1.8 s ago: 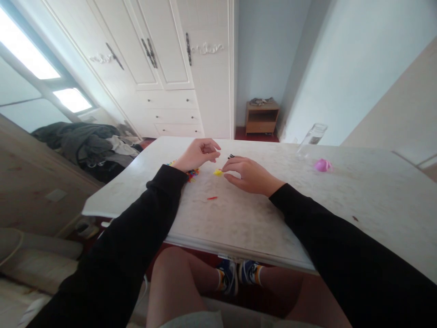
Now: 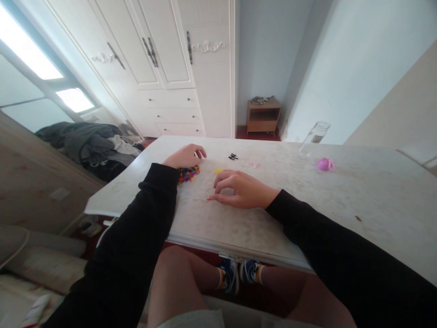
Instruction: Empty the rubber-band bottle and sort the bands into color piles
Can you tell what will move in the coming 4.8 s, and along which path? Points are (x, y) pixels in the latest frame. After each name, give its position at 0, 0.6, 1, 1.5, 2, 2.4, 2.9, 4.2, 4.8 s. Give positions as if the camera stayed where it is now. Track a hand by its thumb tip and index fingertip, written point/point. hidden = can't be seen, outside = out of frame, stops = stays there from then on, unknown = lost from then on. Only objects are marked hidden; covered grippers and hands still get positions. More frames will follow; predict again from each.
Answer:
blue rubber band: hidden hidden hidden hidden hidden (201, 159) (218, 163) (247, 138) (248, 141)
black rubber band: hidden hidden hidden hidden hidden (203, 161) (216, 165) (221, 154) (226, 157)
left hand: (197, 162)/(205, 160) (197, 164)/(206, 160) (197, 162)/(206, 158) (200, 165)/(207, 159) (197, 164)/(207, 158) (202, 157)/(209, 151) (219, 165)/(220, 155) (223, 155)/(218, 146) (227, 158)/(223, 154)
right hand: (213, 198)/(218, 203) (213, 198)/(219, 203) (213, 199)/(221, 203) (213, 199)/(221, 203) (214, 199)/(222, 204) (216, 188)/(221, 195) (225, 175)/(220, 173) (251, 147)/(246, 145) (251, 149)/(246, 148)

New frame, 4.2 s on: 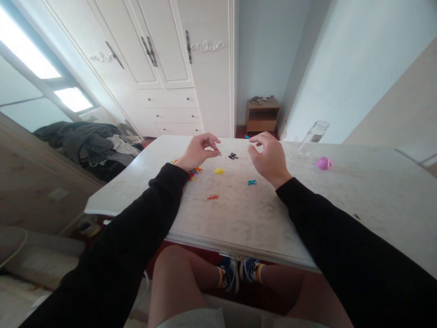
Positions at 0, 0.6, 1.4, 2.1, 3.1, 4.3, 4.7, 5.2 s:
blue rubber band: (247, 138) (247, 140) (245, 144) (245, 167) hidden hidden hidden hidden
left hand: (223, 154)/(218, 145) (227, 158)/(223, 153) (226, 160)/(231, 151) (218, 155)/(224, 146) (198, 159)/(205, 157) (198, 165)/(208, 160) stops
right hand: (251, 147)/(246, 145) (251, 148)/(246, 147) (248, 150)/(244, 150) (246, 154)/(250, 167) (240, 159)/(261, 173) (238, 162)/(260, 174) stops

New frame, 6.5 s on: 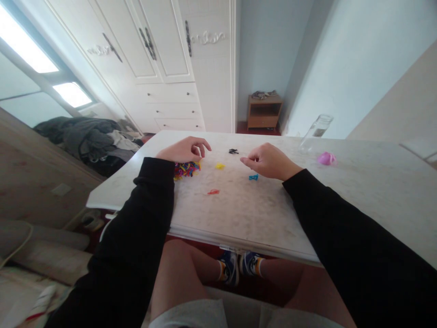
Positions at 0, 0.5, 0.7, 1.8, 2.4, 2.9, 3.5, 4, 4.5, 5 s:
red rubber band: hidden (209, 156) (215, 157) (218, 157) (220, 157) (217, 154) (217, 156) (218, 158) (218, 161) (216, 158)
left hand: (200, 161)/(209, 154) (211, 160)/(214, 151) (216, 163)/(217, 153) (221, 165)/(221, 153) (220, 159)/(217, 148) (220, 153)/(215, 146) (222, 155)/(214, 151) (222, 156)/(214, 152) (224, 155)/(215, 153) (224, 153)/(214, 151)
right hand: (242, 160)/(262, 167) (242, 160)/(260, 168) (241, 160)/(255, 169) (227, 180)/(215, 168) (227, 172)/(218, 163) (228, 172)/(221, 165) (227, 176)/(221, 169) (225, 176)/(213, 165) (225, 174)/(215, 164) (226, 170)/(219, 163)

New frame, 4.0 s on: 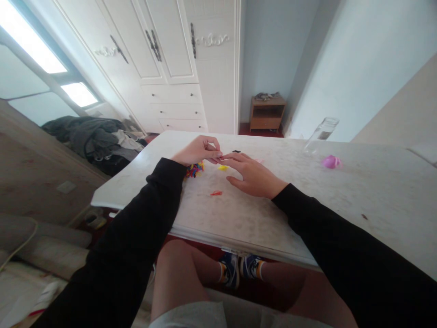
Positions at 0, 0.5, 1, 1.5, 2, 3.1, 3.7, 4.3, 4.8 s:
red rubber band: (221, 159) (221, 162) (219, 159) (218, 181) (218, 192) stops
black rubber band: (222, 158) (223, 157) (224, 156) (231, 151) (232, 151) (237, 154) (238, 154) hidden hidden
left hand: (226, 158)/(217, 154) (227, 156)/(218, 154) (227, 154)/(218, 153) (220, 183)/(219, 177) (220, 196)/(221, 192) (219, 146)/(215, 151) (205, 159)/(210, 156) (203, 156)/(211, 152) (206, 157)/(208, 154)
right hand: (228, 178)/(217, 166) (228, 175)/(218, 165) (229, 172)/(222, 164) (235, 161)/(231, 159) (235, 161)/(232, 160) (239, 160)/(237, 154) (241, 157)/(240, 158) (241, 157)/(241, 161) (240, 158)/(241, 163)

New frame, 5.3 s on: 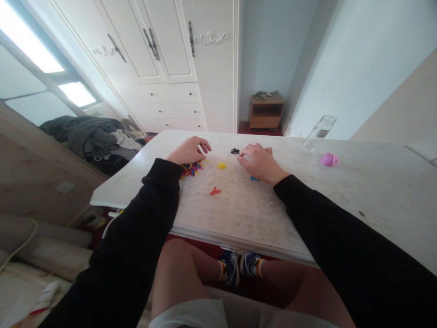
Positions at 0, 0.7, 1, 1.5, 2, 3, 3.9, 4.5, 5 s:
red rubber band: hidden hidden hidden (215, 154) (217, 156) (217, 180) (214, 190) hidden hidden
yellow rubber band: hidden hidden hidden hidden (221, 156) (232, 151) (226, 159) (232, 152) (233, 153)
left hand: (203, 158)/(210, 154) (206, 157)/(209, 153) (204, 158)/(209, 154) (220, 151)/(217, 146) (222, 157)/(220, 148) (223, 182)/(225, 172) (229, 160)/(225, 158) (222, 160)/(223, 160) (204, 148)/(208, 148)
right hand: (239, 157)/(241, 163) (239, 157)/(241, 163) (239, 158)/(241, 164) (232, 162)/(230, 162) (227, 169)/(220, 164) (233, 156)/(234, 161) (229, 164)/(227, 165) (233, 153)/(232, 159) (235, 152)/(234, 159)

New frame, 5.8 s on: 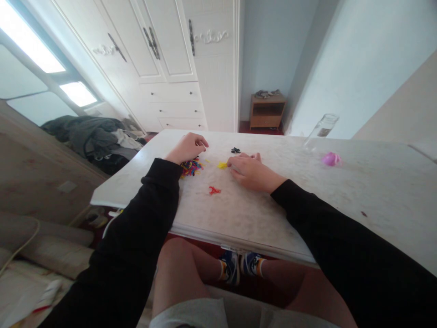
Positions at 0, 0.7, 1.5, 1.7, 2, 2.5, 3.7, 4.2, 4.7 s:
red rubber band: hidden hidden (208, 153) (214, 157) (217, 159) (217, 162) (217, 190) stops
yellow rubber band: hidden hidden hidden hidden (218, 159) (219, 159) (232, 154) (233, 155) (229, 162)
left hand: (202, 150)/(208, 149) (202, 170)/(206, 166) (215, 159)/(214, 150) (219, 162)/(217, 150) (220, 164)/(218, 151) (219, 166)/(220, 153) (219, 192)/(225, 185) (225, 159)/(225, 152) (217, 152)/(220, 149)
right hand: (234, 169)/(230, 172) (231, 167)/(231, 169) (231, 167)/(229, 168) (229, 168)/(225, 167) (226, 172)/(216, 167) (225, 173)/(216, 169) (235, 153)/(231, 160) (236, 154)/(236, 162) (230, 160)/(231, 167)

